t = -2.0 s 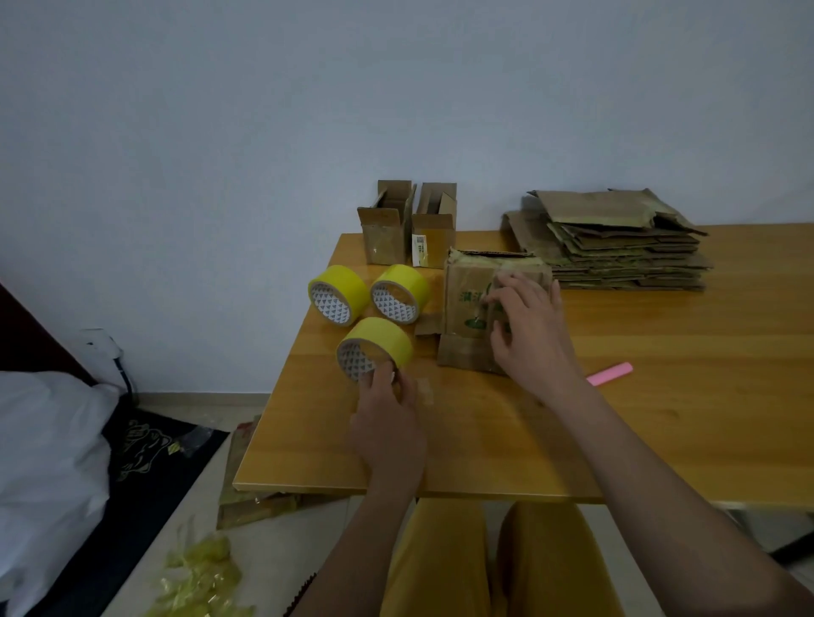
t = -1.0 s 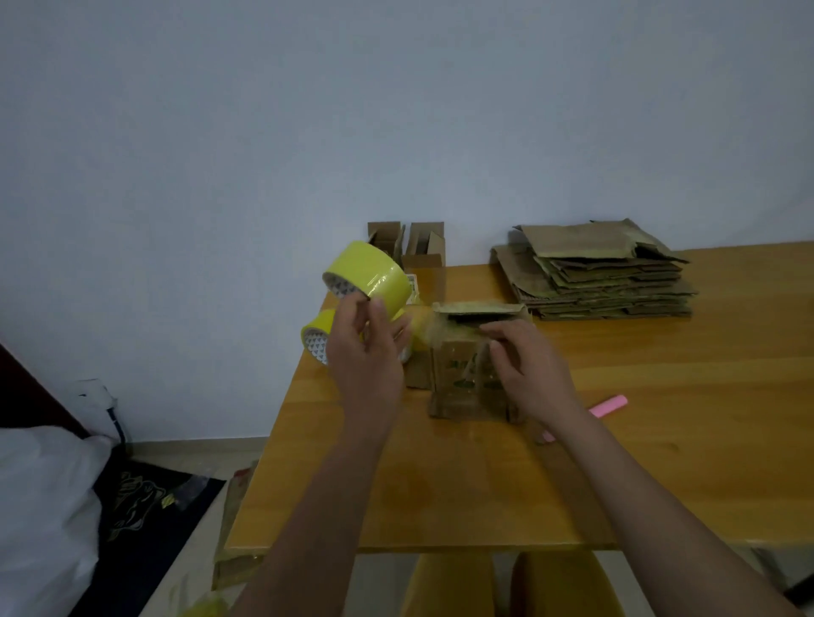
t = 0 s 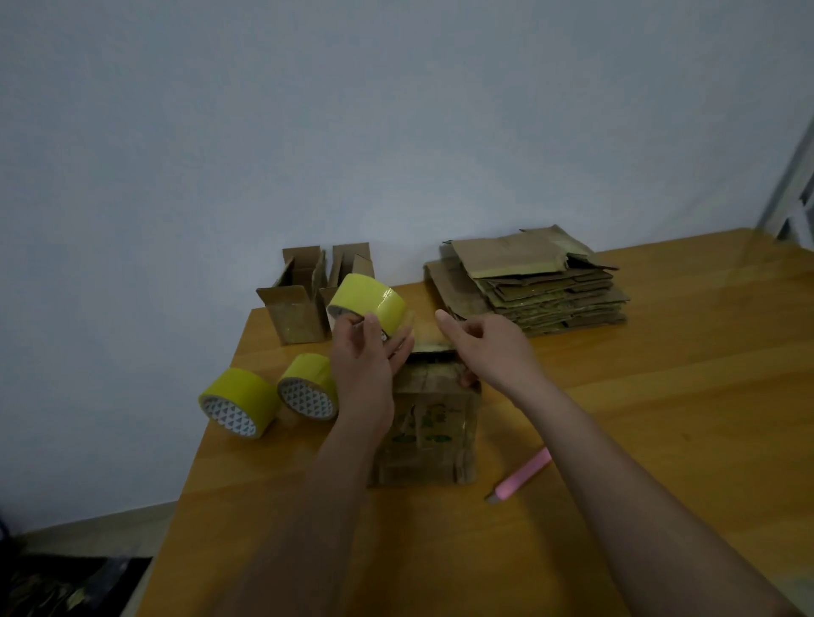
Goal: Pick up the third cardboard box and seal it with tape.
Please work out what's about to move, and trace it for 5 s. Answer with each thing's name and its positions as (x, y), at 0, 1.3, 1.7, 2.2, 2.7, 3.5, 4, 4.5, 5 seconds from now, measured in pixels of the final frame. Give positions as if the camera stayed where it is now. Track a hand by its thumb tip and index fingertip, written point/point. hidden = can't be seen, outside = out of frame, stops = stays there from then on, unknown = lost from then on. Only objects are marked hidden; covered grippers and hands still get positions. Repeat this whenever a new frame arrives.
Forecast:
yellow tape roll: (368, 307) (390, 304) (390, 295) (377, 310) (390, 325) (361, 312) (359, 326) (367, 327) (370, 333)
left hand: (369, 314)/(379, 311) (383, 319)/(391, 313) (401, 311)/(406, 312) (399, 358)/(398, 328) (401, 367)/(400, 356) (388, 347)/(390, 358) (385, 351)/(381, 365) (394, 356)/(390, 366) (408, 367)/(397, 370)
right hand: (437, 311)/(456, 353) (440, 326)/(434, 341) (456, 319)/(447, 336) (436, 329)/(441, 355) (432, 338)/(442, 363) (447, 326)/(436, 348) (440, 333)/(442, 370) (447, 348)/(456, 379) (444, 348)/(453, 380)

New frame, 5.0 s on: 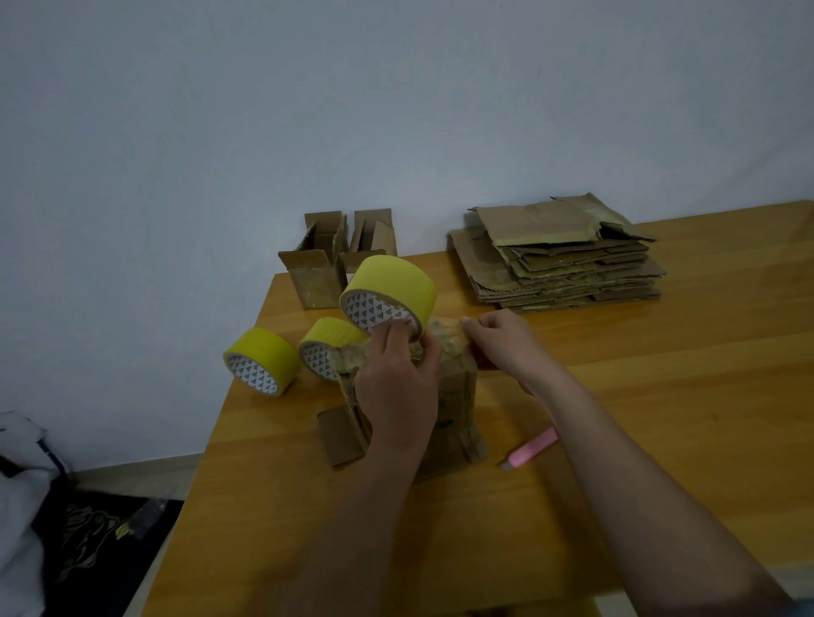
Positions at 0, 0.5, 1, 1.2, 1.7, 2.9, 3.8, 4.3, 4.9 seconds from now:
yellow tape roll: (388, 296) (387, 299) (409, 303) (388, 300) (433, 289) (347, 325) (330, 352) (354, 354) (374, 344)
small cardboard box with green print: (426, 397) (426, 397) (431, 408) (423, 408) (422, 400) (416, 408) (413, 408) (434, 394) (433, 396)
left hand: (425, 331)/(414, 335) (429, 338)/(416, 339) (442, 335)/(426, 325) (391, 335)/(371, 322) (380, 274)/(390, 318) (327, 327)/(313, 308) (323, 385)/(320, 366) (367, 406)/(345, 367) (379, 388)/(362, 360)
right hand: (463, 315)/(471, 347) (454, 343)/(474, 351) (462, 345)/(442, 327) (461, 348)/(433, 325) (477, 349)/(452, 321) (465, 346)/(438, 332) (432, 337)/(438, 328) (469, 347)/(434, 319) (439, 394)/(422, 327)

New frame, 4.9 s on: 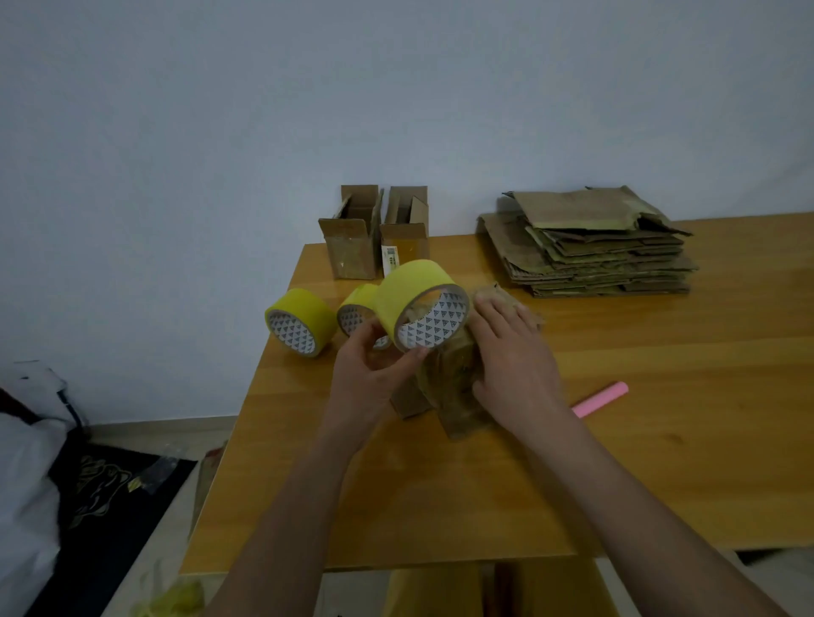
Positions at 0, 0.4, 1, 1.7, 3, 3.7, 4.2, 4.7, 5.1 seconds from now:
yellow tape roll: (422, 307) (411, 311) (406, 319) (387, 392) (436, 415) stops
small cardboard box with green print: (473, 363) (474, 357) (478, 353) (471, 351) (486, 337) stops
pink utility knife: (589, 405) (589, 405) (589, 405) (589, 405) (589, 405) (579, 414) (543, 378) (531, 404) (570, 417)
left hand: (427, 348)/(409, 322) (419, 355)/(402, 318) (396, 365)/(382, 336) (385, 445)/(368, 393) (448, 358)/(443, 370) (450, 351)/(450, 361) (432, 356)/(436, 360) (439, 364)/(438, 365) (439, 364)/(439, 364)
right hand: (478, 362)/(466, 296) (488, 357)/(463, 300) (477, 362)/(444, 303) (480, 360)/(445, 312) (447, 335)/(463, 315) (590, 432)/(572, 405) (538, 379)/(522, 364) (514, 393)/(515, 401) (544, 378)/(542, 357)

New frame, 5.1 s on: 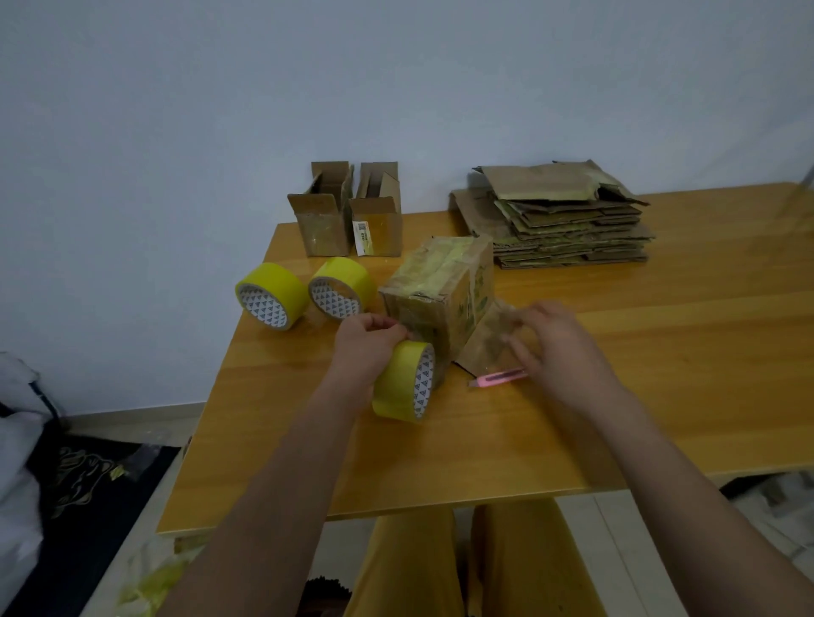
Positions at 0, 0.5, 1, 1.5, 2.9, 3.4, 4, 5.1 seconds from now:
yellow tape roll: (404, 380) (402, 381) (357, 392) (362, 389) (260, 383) stops
left hand: (406, 330)/(406, 330) (411, 330)/(398, 331) (373, 329)/(362, 335) (389, 399)/(345, 303) (386, 310)/(391, 297) (407, 261)/(380, 258) (413, 274)/(389, 269) (421, 285)/(402, 260)
right hand: (504, 339)/(503, 320) (418, 315)/(429, 281) (402, 306)/(411, 293) (388, 347)/(393, 358) (475, 247)/(490, 231) (480, 238)/(483, 267) (436, 270)/(481, 270) (476, 272)/(475, 252)

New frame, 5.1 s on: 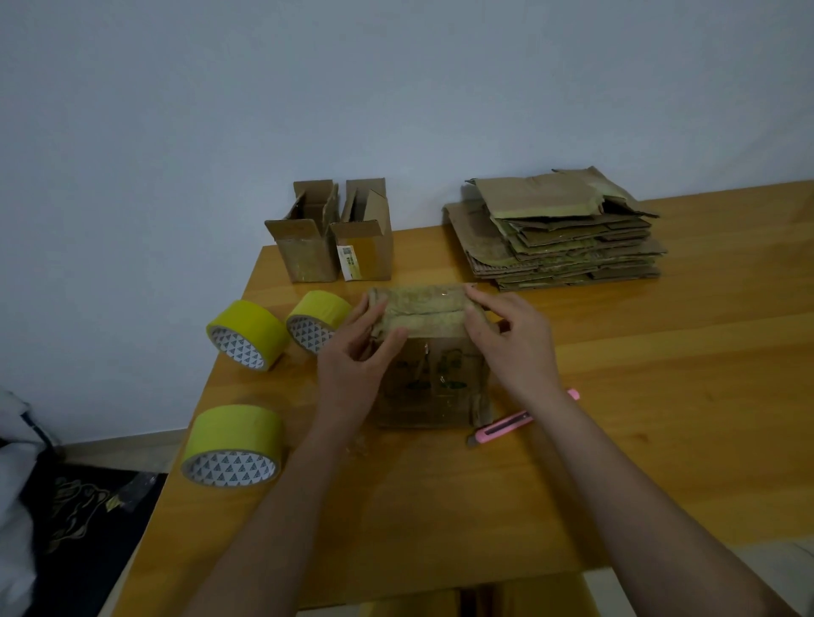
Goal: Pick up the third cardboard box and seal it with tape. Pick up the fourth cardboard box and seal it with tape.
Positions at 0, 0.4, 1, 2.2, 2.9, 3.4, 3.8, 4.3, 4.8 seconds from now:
small cardboard box with green print: (429, 354) (429, 353) (432, 359) (454, 339) (460, 329) (453, 302) (428, 248) (416, 207) (422, 199)
left hand: (405, 328)/(385, 296) (386, 336)/(368, 303) (391, 338)/(379, 332) (432, 322)/(417, 296) (420, 319)/(466, 283) (427, 309)/(417, 277) (394, 248)/(381, 216) (404, 270)/(408, 250) (425, 267)/(413, 238)
right hand: (468, 308)/(467, 284) (484, 306)/(469, 288) (483, 311)/(485, 300) (483, 337)/(516, 277) (499, 337)/(495, 333) (502, 324)/(493, 311) (465, 266)/(470, 255) (441, 289)/(426, 253) (507, 241)/(506, 240)

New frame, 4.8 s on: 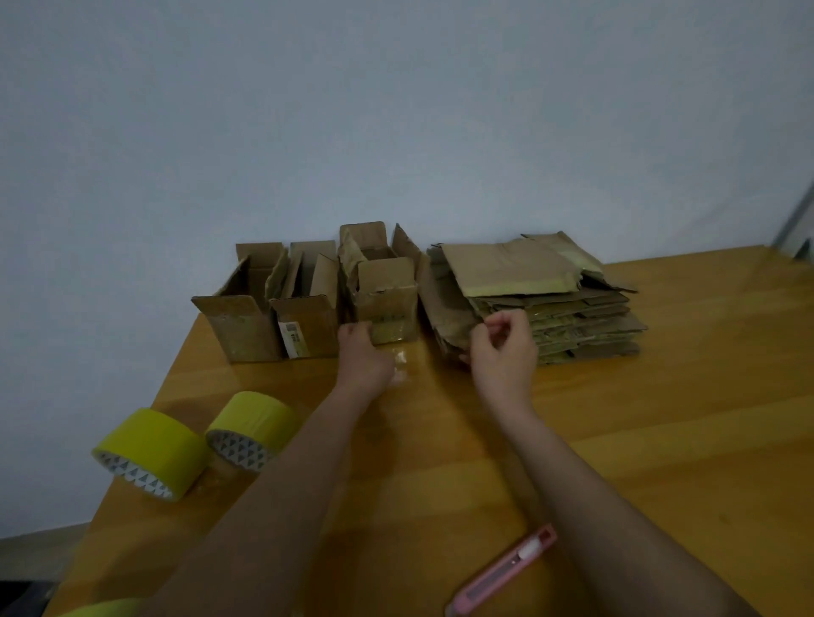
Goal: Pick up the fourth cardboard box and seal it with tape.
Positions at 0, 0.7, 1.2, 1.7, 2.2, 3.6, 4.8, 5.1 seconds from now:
long plain cardboard box: (519, 266) (526, 270) (522, 336) (423, 486) (381, 477) (386, 494) (452, 513) (451, 512)
left hand: (387, 352)/(373, 314) (407, 339)/(415, 305) (507, 338)/(471, 304) (479, 412)/(423, 381) (329, 412)/(319, 359) (314, 416)/(303, 388) (351, 500)/(340, 449) (343, 487)/(341, 486)
right hand: (480, 325)/(480, 324) (512, 311)/(506, 313) (608, 351)/(626, 382) (475, 418)/(480, 385) (480, 490)/(396, 410) (429, 467)/(405, 406) (521, 479)/(468, 465) (514, 478)/(471, 468)

